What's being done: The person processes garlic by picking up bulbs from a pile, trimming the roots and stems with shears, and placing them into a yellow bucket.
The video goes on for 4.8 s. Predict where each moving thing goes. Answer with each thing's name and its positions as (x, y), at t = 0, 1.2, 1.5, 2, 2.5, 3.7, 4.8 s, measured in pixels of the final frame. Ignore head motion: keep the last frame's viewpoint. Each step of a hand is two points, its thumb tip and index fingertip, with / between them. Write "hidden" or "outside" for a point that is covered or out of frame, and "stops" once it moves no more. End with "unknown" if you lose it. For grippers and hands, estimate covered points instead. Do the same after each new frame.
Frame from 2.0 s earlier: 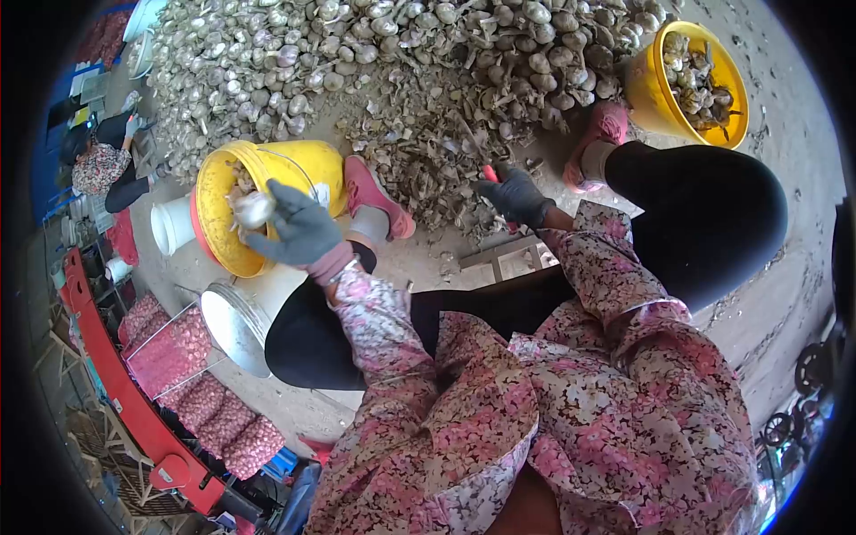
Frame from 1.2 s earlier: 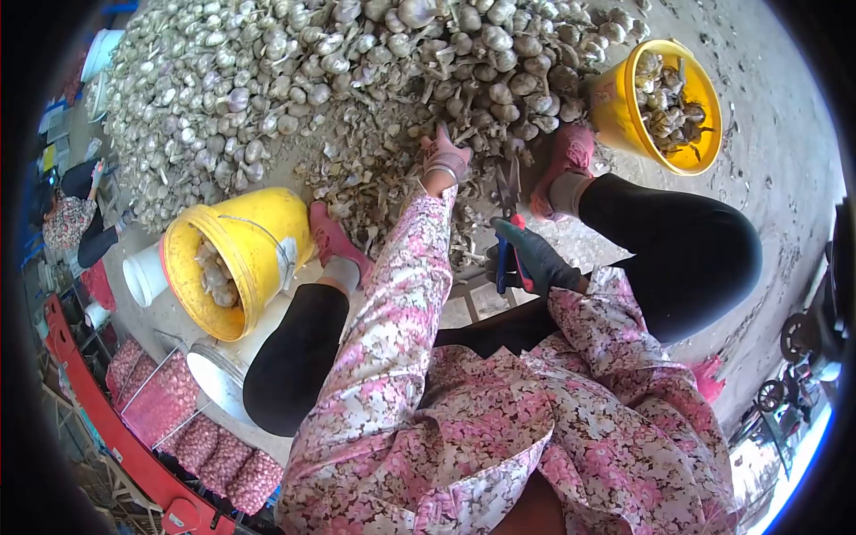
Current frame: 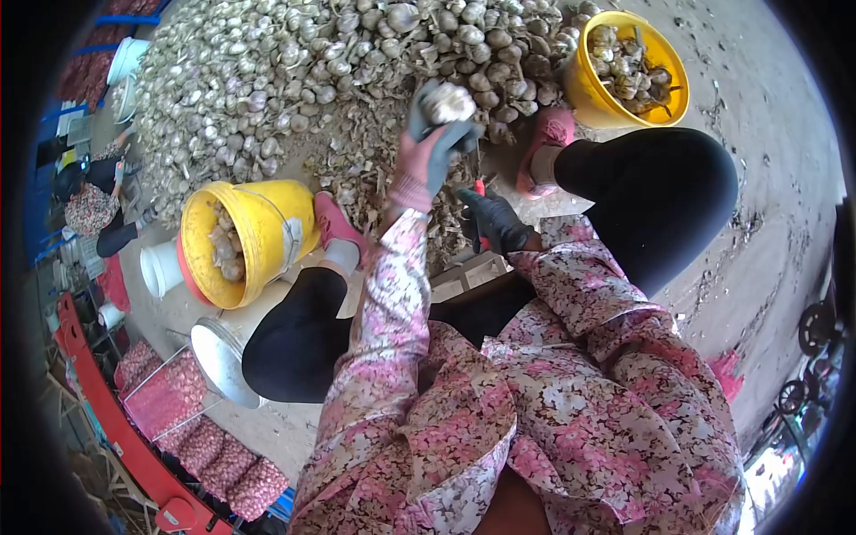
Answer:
red and blue handled shears: (479, 185) (465, 167) (453, 185) (482, 190) (487, 157) (467, 176) (463, 159)
white garlic bulb: (448, 104) (428, 156) (410, 154) (422, 102) hidden hidden hidden
white garlic bulb: hidden hidden hidden (475, 31) (465, 38) (419, 150) hidden
left hand: (460, 123)/(442, 90) (439, 163)/(422, 152) (418, 163)/(408, 146) (433, 107)/(427, 97) (483, 33)/(456, 26) (432, 165)/(415, 145) (366, 67)/(355, 62)
right hand: (460, 190)/(460, 194) (466, 189)/(484, 172) (444, 206)/(449, 192) (459, 196)/(455, 200) (468, 157)/(467, 166) (458, 190)/(469, 194) (441, 163)/(440, 178)

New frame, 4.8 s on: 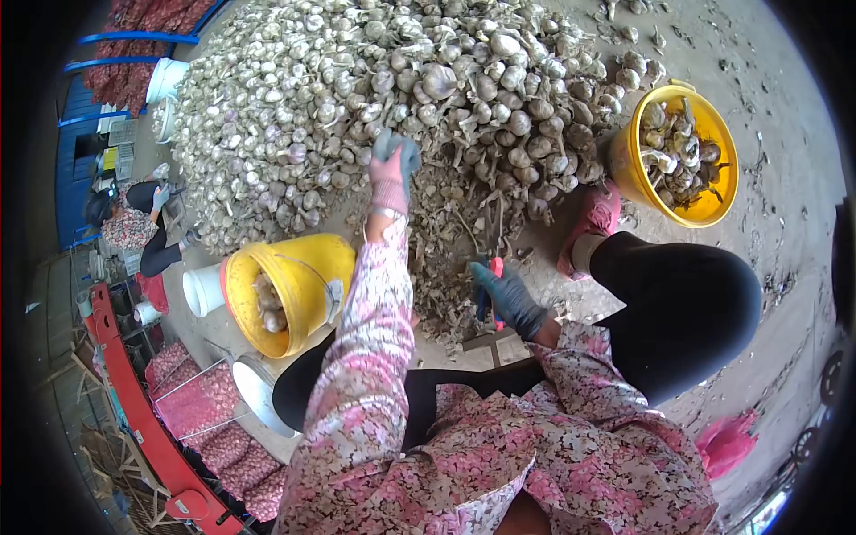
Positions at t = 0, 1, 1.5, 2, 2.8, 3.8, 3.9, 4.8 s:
red and blue handled shears: (496, 259) (490, 272) (466, 297) (478, 287) (502, 277) (485, 272) (490, 272) (489, 280)
large garlic bulb: (439, 82) (443, 243) (413, 274) (431, 279) hidden hidden hidden hidden
white garlic bulb: hidden hidden hidden hidden hidden (446, 238) (440, 242) (298, 283)
left hand: (403, 144)/(391, 134) (436, 243)/(468, 240) (440, 291)/(399, 257) (452, 295)/(426, 265) (382, 178)/(377, 166) (432, 233)/(455, 226) (421, 238)/(439, 234) (293, 298)/(297, 271)
right hand: (474, 266)/(474, 275) (479, 291)/(483, 273) (471, 318)/(484, 273) (486, 300)/(488, 286) (480, 282)/(480, 292) (471, 288)/(476, 279) (475, 290)/(478, 290) (471, 279)/(468, 294)

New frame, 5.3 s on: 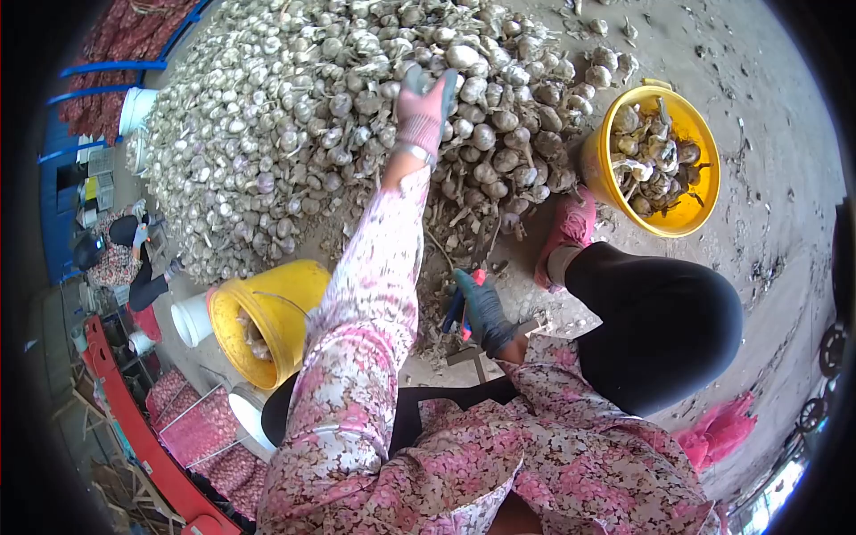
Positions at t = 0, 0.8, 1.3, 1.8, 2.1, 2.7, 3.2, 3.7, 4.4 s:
red and blue handled shears: (480, 272) (447, 290) (433, 333) (457, 312) (459, 285) (483, 267) (445, 294) (437, 332) (451, 319)
white garlic bulb: (428, 78) (376, 265) (373, 329) (302, 339) hidden hidden hidden hidden hidden
white garlic bulb: (463, 56) (463, 56) (463, 56) (463, 56) (463, 56) (456, 107) (392, 275) (387, 326) (408, 316)
left hand: (446, 72)/(431, 68) (367, 277)/(373, 258) (376, 335)/(382, 316) (289, 352)/(294, 325) (348, 222)/(352, 206) (461, 118)/(444, 100) (402, 288)/(365, 253) (410, 328)/(350, 301) (428, 318)/(383, 286)
right hand: (458, 271)/(456, 277) (436, 309)/(449, 284) (420, 356)/(424, 336) (439, 325)/(444, 327) (447, 285)/(434, 295) (461, 268)/(456, 280) (443, 316)/(457, 280) (447, 349)/(450, 314) (458, 330)/(461, 312)

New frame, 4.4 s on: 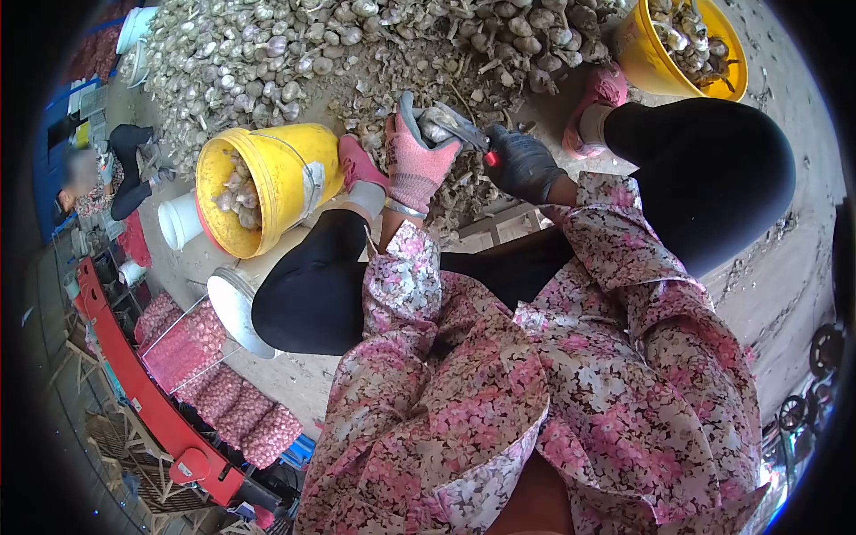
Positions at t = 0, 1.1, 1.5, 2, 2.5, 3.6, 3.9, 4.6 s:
red and blue handled shears: (481, 146) (504, 129) (498, 115) (495, 100) (491, 131) (481, 139) (480, 122) (482, 98)
white garlic bulb: (436, 126) (268, 169) hidden hidden hidden hidden hidden hidden
white garlic bulb: hidden hidden hidden (459, 31) (424, 91) (295, 139) hidden hidden
left hand: (456, 141)/(408, 97) (257, 189)/(266, 151) outside (462, 49)/(445, 24) (409, 90)/(423, 81) (297, 147)/(289, 130) (354, 39)/(349, 39) (446, 71)/(436, 44)
right hand: (489, 159)/(493, 140) (477, 131)/(465, 144) (476, 109)/(470, 121) (477, 108)/(494, 104) (471, 146)/(475, 146) (462, 142)/(464, 157) (465, 111)/(452, 129) (472, 105)/(486, 96)

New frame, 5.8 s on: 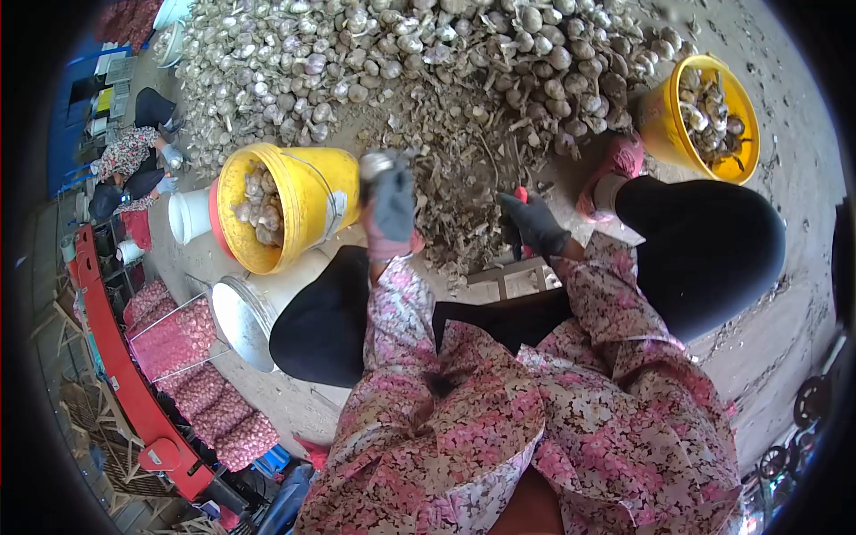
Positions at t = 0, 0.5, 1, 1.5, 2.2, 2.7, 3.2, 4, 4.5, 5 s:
red and blue handled shears: (520, 193) (522, 168) (518, 156) (491, 192) (502, 190) (499, 201) (518, 183) (518, 156) (506, 192) (498, 206)
white garlic bulb: hidden (443, 30) (445, 55) (450, 161) (444, 161) (453, 175) hidden hidden hidden hidden
large garlic bulb: hidden hidden hidden hidden hidden hidden hidden (476, 96) (455, 151) (442, 169)
left hand: (369, 179)/(371, 155) (441, 37)/(428, 22) (434, 58)/(436, 57) (452, 182)/(436, 147) (444, 174)/(432, 150) (455, 189)/(442, 171) (331, 144)/(342, 133) (480, 112)/(467, 94) (438, 149)/(462, 139) (455, 190)/(442, 160)
right hand: (501, 194)/(499, 212) (505, 162)/(497, 174) (502, 162)/(513, 152) (493, 214)/(506, 176) (480, 213)/(484, 202) (494, 222)/(503, 201) (499, 177)/(493, 194) (506, 165)/(519, 154) (492, 209)/(498, 197) (482, 221)/(485, 214)

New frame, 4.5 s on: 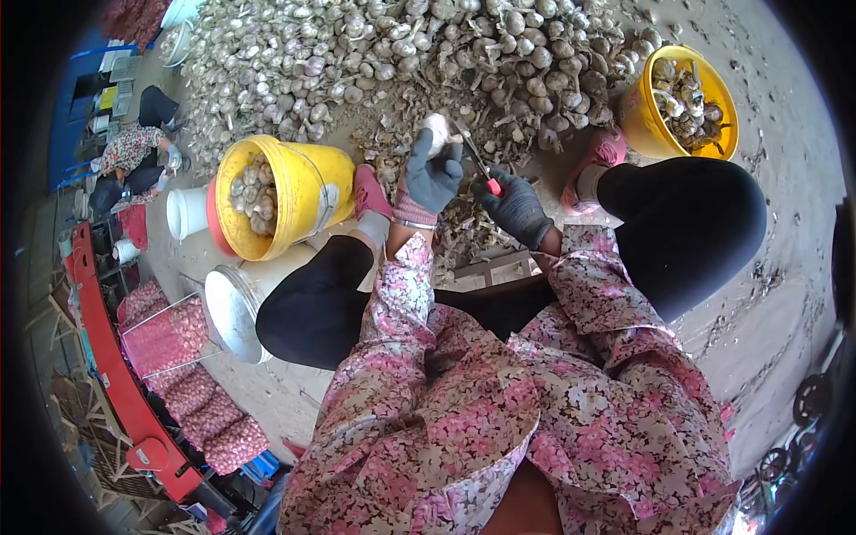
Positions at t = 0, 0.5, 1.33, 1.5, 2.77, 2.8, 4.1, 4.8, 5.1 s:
red and blue handled shears: (487, 177) (478, 187) (498, 170) (476, 181) (477, 186) (476, 187) (528, 155) (529, 134) (528, 169)
large garlic bulb: (436, 134) (425, 152) (414, 156) (427, 167) (416, 177) (419, 178) hidden hidden hidden
white garlic bulb: hidden hidden hidden hidden hidden hidden (495, 47) (498, 100) (490, 134)
left hand: (421, 132)/(443, 124) (436, 171)/(425, 146) (427, 180)/(405, 145) (450, 188)/(411, 147) (424, 197)/(416, 172) (425, 199)/(415, 173) (503, 51)/(488, 34) (490, 109)/(488, 89) (479, 147)/(476, 124)
right hand: (473, 192)/(479, 182) (462, 200)/(466, 196) (480, 182)/(481, 178) (480, 203)/(495, 155) (489, 202)/(484, 159) (489, 204)/(483, 161) (510, 147)/(504, 160) (531, 161)/(549, 124) (532, 197)/(548, 152)

